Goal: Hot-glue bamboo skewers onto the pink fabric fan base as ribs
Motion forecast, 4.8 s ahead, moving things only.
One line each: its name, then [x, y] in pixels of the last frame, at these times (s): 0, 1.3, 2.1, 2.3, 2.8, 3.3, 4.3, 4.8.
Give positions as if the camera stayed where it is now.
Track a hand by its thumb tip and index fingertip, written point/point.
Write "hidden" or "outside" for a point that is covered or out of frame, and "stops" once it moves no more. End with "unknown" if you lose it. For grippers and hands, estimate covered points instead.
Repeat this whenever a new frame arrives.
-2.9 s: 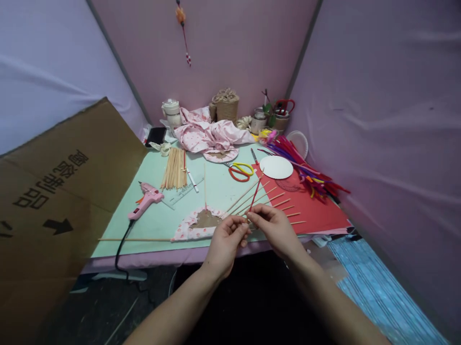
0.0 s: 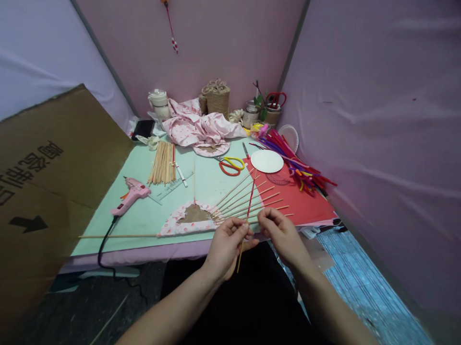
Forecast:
bamboo skewer with red wrapping: [246, 221] [233, 216] [229, 216] [229, 216] [232, 215] stops
left hand: [255, 223]/[246, 226] [232, 221]/[228, 225] [230, 220]/[228, 217] [230, 220]/[229, 218] [230, 218]/[232, 218] [230, 217]/[231, 215] [234, 219]/[229, 220] [238, 219]/[229, 221]
right hand: [259, 216]/[262, 223] [233, 216]/[238, 222] [233, 214]/[236, 216] [231, 214]/[233, 209] [235, 213]/[241, 223] [235, 212]/[236, 215] stops

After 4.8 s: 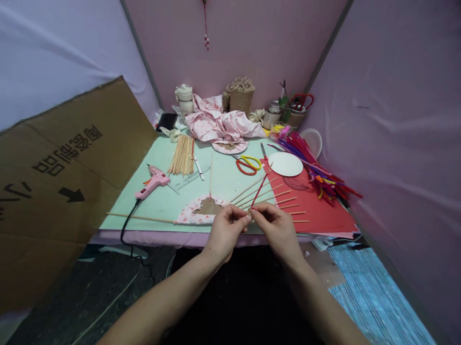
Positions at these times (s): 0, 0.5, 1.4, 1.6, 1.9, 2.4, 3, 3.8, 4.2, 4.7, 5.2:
bamboo skewer with red wrapping: [249, 211] [263, 213] [261, 220] [261, 220] [264, 219] [261, 220] [261, 223] [262, 226] [244, 224] [221, 226] [221, 223]
left hand: [255, 215]/[245, 217] [274, 219]/[258, 222] [269, 219]/[262, 223] [271, 219]/[261, 223] [273, 222]/[262, 223] [271, 224]/[259, 225] [272, 226]/[259, 226] [273, 229]/[259, 229] [254, 216]/[250, 214] [239, 203]/[234, 204] [237, 202]/[232, 202]
right hand: [250, 210]/[251, 214] [261, 213]/[264, 218] [291, 215]/[296, 233] [310, 240]/[317, 258] [334, 300]/[319, 284] [269, 205]/[267, 208] [271, 209]/[274, 217] [307, 229]/[300, 217] [263, 183]/[264, 191] [241, 185]/[237, 189] [239, 188]/[241, 191]

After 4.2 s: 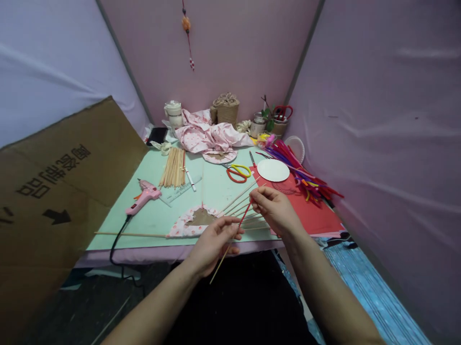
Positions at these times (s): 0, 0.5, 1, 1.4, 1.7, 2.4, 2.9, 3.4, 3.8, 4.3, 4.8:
bamboo skewer with red wrapping: [235, 233] [213, 236] [213, 234] [214, 233] [213, 236] [212, 230] stops
left hand: [243, 223]/[241, 222] [228, 212]/[225, 213] [227, 211]/[224, 211] [227, 213]/[224, 214] [228, 212]/[225, 214] [226, 213]/[222, 214] [229, 212]/[225, 216] stops
right hand: [250, 192]/[253, 198] [230, 195]/[227, 198] [228, 197]/[231, 200] [227, 200]/[232, 203] [228, 198]/[231, 202] [226, 201]/[228, 204] [228, 202]/[232, 205] [228, 200]/[229, 205] [228, 199]/[228, 204] [230, 200]/[230, 204] [230, 203]/[233, 207]

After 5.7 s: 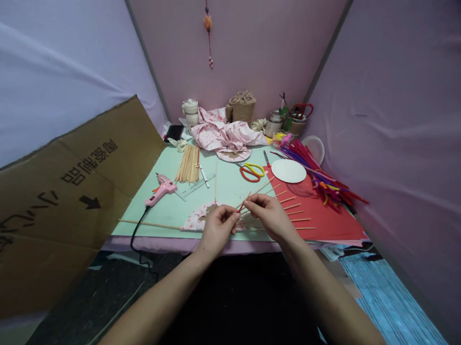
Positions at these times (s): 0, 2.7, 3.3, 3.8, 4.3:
bamboo skewer with red wrapping: [228, 228] [237, 241] [238, 239] [235, 233] [239, 230]
left hand: [243, 213]/[238, 215] [253, 213]/[247, 221] stops

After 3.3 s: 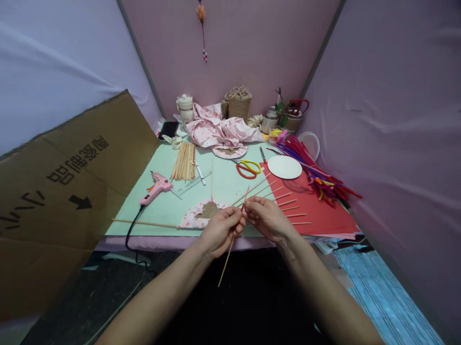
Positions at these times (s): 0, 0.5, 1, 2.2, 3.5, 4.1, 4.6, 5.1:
bamboo skewer with red wrapping: [234, 236] [231, 230] [235, 227] [246, 235] [242, 242] [242, 243] [242, 236] [242, 238]
left hand: [249, 210]/[244, 217] [249, 210]/[243, 214] [249, 213]/[243, 217] [252, 208]/[246, 211] [259, 216]/[252, 220] [257, 217]/[250, 221] stops

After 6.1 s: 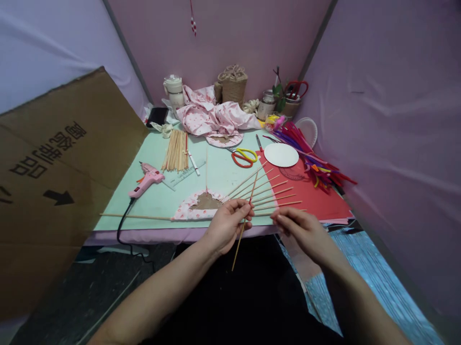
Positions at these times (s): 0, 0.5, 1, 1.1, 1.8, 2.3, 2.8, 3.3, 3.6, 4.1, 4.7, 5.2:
bamboo skewer with red wrapping: [245, 219] [258, 230] [254, 228] [254, 228] [254, 229] [254, 228] [257, 225] [260, 219] [255, 223] [257, 224] [260, 224] [261, 224]
left hand: [257, 203]/[251, 208] [276, 212]/[267, 216] [270, 214]/[261, 216] [269, 214]/[261, 216] [268, 213]/[260, 215] [270, 215]/[262, 220] [268, 210]/[264, 214] [265, 204]/[263, 206] [251, 198]/[251, 202] [255, 204]/[254, 207] [258, 205]/[256, 209] [264, 211]/[259, 216]
right hand: [274, 218]/[271, 222] [293, 238]/[289, 239] [262, 209]/[266, 212] [261, 209]/[267, 213] [261, 205]/[264, 210] [262, 207]/[264, 214] [289, 231]/[294, 241] [263, 228]/[261, 224] [252, 221]/[253, 225] [258, 227]/[258, 232] [261, 228]/[262, 235] [262, 227]/[263, 233]

